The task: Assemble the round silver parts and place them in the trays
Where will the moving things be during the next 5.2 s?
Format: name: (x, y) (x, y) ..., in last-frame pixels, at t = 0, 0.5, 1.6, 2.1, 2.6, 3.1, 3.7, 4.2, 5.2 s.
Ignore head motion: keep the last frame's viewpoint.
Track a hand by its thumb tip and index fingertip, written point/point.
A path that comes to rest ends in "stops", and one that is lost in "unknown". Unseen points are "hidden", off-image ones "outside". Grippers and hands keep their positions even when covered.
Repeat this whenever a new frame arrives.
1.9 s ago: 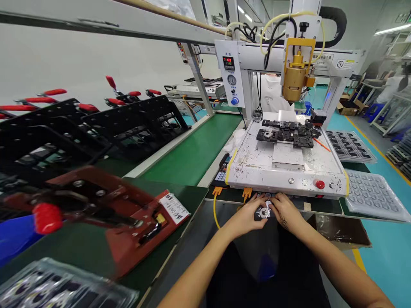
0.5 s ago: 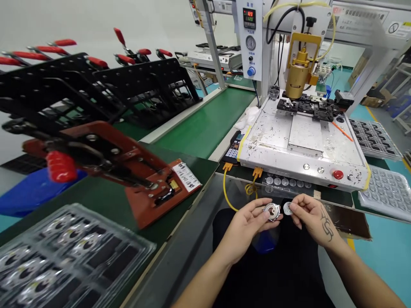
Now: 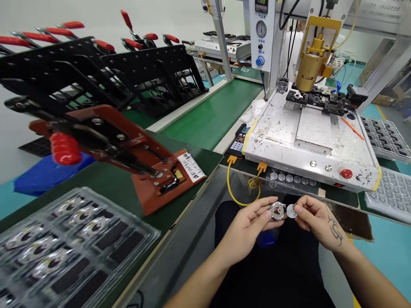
round silver watch case: (277, 211) (278, 213) (275, 209) (266, 204) (254, 184) (209, 165) (187, 171) (180, 176) (163, 190)
round silver watch case: (169, 186) (169, 186) (169, 186) (169, 186) (169, 186) (169, 186) (157, 184) outside hidden
small silver disc cover: (292, 211) (279, 214) (276, 209) (264, 207) (248, 189) (199, 168) (179, 173) hidden hidden
red toggle press lever: (66, 148) (66, 148) (66, 148) (66, 148) (66, 148) outside (22, 71) (22, 71) (63, 152)
left hand: (275, 211)/(279, 199) (278, 215)/(282, 201) (272, 214)/(275, 193) (267, 209)/(263, 210) (141, 170)/(154, 172) unknown
right hand: (294, 206)/(297, 215) (283, 210)/(288, 218) (277, 213)/(273, 207) (266, 217)/(264, 190) (251, 197)/(241, 184) (200, 178)/(198, 166) (177, 180)/(172, 173) unknown

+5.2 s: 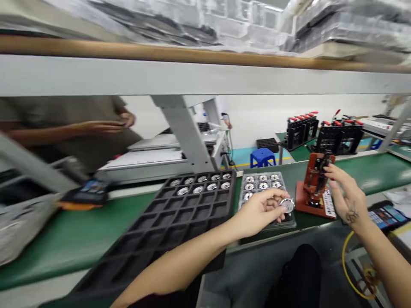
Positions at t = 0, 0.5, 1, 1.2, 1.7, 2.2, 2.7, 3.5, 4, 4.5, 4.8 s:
round silver watch case: (287, 205) (163, 190) (165, 193) (167, 195) (167, 195) hidden hidden hidden hidden hidden hidden
round silver watch case: (276, 192) (276, 192) (276, 192) (276, 192) (286, 188) outside hidden outside outside outside outside
left hand: (288, 209)/(288, 200) (174, 185)/(173, 185) (203, 183)/(201, 182) (257, 185)/(259, 185) (286, 191)/(289, 191) outside outside outside outside outside (409, 307)/outside

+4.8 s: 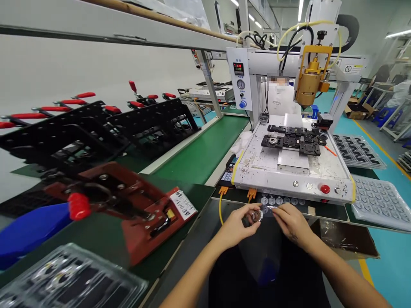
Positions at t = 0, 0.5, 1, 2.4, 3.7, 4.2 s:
round silver watch case: (256, 215) (257, 217) (261, 218) (257, 238) (248, 233) (224, 247)
small silver disc cover: hidden hidden (281, 218) (258, 239) (244, 235) (215, 254)
left hand: (258, 224)/(261, 211) (259, 226)/(262, 216) (266, 227)/(266, 213) (261, 239)/(267, 224) (255, 238)/(250, 223) (238, 239)/(239, 239)
right hand: (276, 215)/(270, 213) (266, 220)/(261, 219) (285, 214)/(283, 215) (266, 233)/(272, 240) (255, 230)/(259, 232) (245, 245)/(226, 235)

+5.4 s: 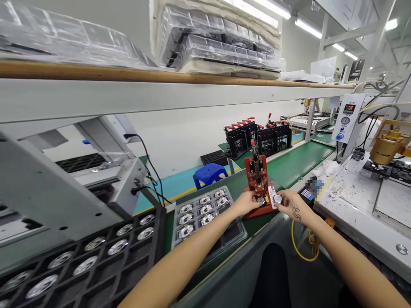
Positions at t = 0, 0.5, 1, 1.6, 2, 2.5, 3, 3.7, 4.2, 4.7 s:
round silver watch case: (261, 199) (224, 201) (200, 223) (212, 227) (235, 231) (161, 235) (129, 259) (135, 254) hidden hidden
round silver watch case: (277, 198) (261, 201) stops
round silver watch case: hidden hidden hidden hidden hidden hidden hidden hidden (385, 183) (372, 179)
round silver watch case: (207, 220) (207, 220) (207, 220) (207, 220) (207, 220) (207, 220) (207, 220) (244, 207) (349, 228) outside
small silver disc cover: (261, 199) (224, 201) (204, 222) (218, 226) (240, 230) (171, 230) (158, 239) (135, 254) hidden hidden
small silver disc cover: (277, 198) (260, 201) (251, 203) hidden hidden hidden hidden hidden hidden hidden
red toggle press lever: (253, 144) (253, 144) (253, 144) (255, 170) (258, 171) stops
left hand: (261, 204)/(260, 204) (234, 205)/(232, 199) (212, 230)/(211, 213) (228, 236)/(228, 218) (248, 242)/(249, 221) (184, 231)/(183, 226) (151, 248)/(150, 255) (240, 208)/(240, 209) (336, 229)/(344, 232) (368, 183)/(370, 171)
right hand: (278, 205)/(276, 198) (258, 203)/(259, 197) (264, 144)/(262, 155) (257, 182)/(249, 179) (255, 220)/(248, 226) (271, 246)/(269, 241) (293, 250)/(292, 246) (330, 244)/(315, 246) (336, 237)/(335, 221) outside

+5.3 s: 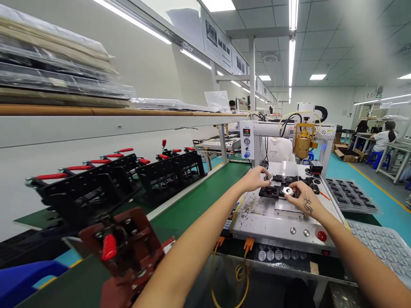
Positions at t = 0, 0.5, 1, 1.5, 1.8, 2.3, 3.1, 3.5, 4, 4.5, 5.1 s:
round silver watch case: (268, 177) (244, 193) (251, 231) (294, 276) (292, 280) (292, 281) (285, 272) (277, 276) (274, 278) (275, 282) (275, 283)
round silver watch case: (288, 191) (268, 189) (275, 187) (275, 187) (275, 187) (275, 187) hidden hidden hidden hidden hidden
small silver disc cover: hidden hidden hidden hidden hidden hidden (300, 275) (295, 287) (290, 292) (281, 293) (282, 294)
clear tray of silver discs: (283, 256) (283, 256) (283, 256) (283, 260) (282, 264) (283, 262) (282, 253) stops
left hand: (269, 183)/(269, 177) (246, 200)/(246, 190) (254, 241)/(253, 225) (294, 291)/(298, 276) (291, 297)/(294, 282) (288, 298)/(296, 282) (291, 291)/(284, 272) (276, 280)/(280, 274) (274, 283)/(280, 274) (276, 286)/(282, 275) (278, 288)/(284, 277)
right hand: (286, 195)/(289, 191) (267, 190)/(271, 189) (327, 207)/(329, 203) (332, 264)/(329, 266) (308, 269)/(303, 264) (311, 288)/(305, 290) (300, 270)/(303, 277) (295, 278)/(300, 294) (288, 279)/(296, 298) (283, 280)/(289, 296) (284, 283)/(291, 298)

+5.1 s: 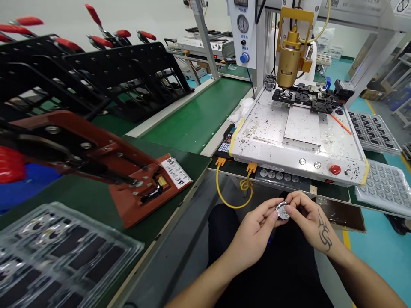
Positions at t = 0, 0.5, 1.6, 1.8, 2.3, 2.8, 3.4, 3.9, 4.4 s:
round silver watch case: (151, 194) (151, 194) (151, 194) (151, 194) (151, 194) (151, 194) (138, 192) outside outside
round silver watch case: (283, 210) (281, 209) (268, 208) (255, 213) (192, 219) (121, 220) (98, 202) (54, 226) outside
small silver disc cover: hidden hidden hidden hidden hidden hidden (135, 193) outside outside
small silver disc cover: (284, 212) (281, 207) (268, 207) (255, 213) (192, 219) (121, 220) (98, 202) (54, 226) outside
left hand: (283, 211)/(287, 200) (281, 214)/(285, 202) (270, 209)/(269, 208) (263, 210)/(263, 210) unknown
right hand: (287, 205)/(292, 215) (287, 207)/(295, 213) (271, 210)/(270, 198) (264, 218)/(255, 202) (223, 206)/(217, 185) (196, 200)/(192, 186) (164, 186)/(163, 178) (149, 200)/(137, 194) unknown

